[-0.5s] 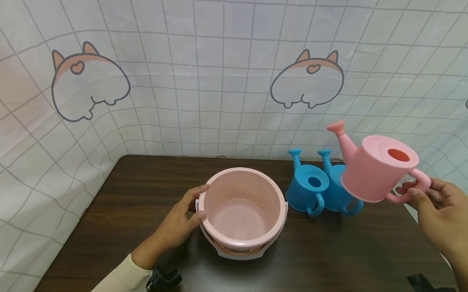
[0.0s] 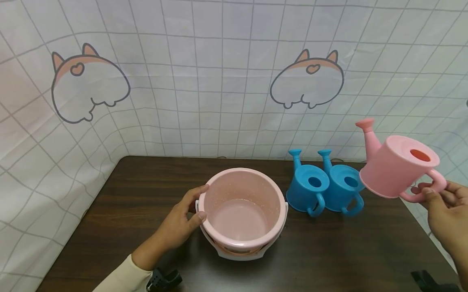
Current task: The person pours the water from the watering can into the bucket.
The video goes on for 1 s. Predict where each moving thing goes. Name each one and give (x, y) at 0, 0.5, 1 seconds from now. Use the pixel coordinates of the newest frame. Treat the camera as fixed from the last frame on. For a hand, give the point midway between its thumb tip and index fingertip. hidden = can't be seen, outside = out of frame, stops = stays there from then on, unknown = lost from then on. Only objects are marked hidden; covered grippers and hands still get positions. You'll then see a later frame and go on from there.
pink watering can: (398, 167) (400, 171) (389, 179)
right hand: (420, 181) (414, 187) (404, 194)

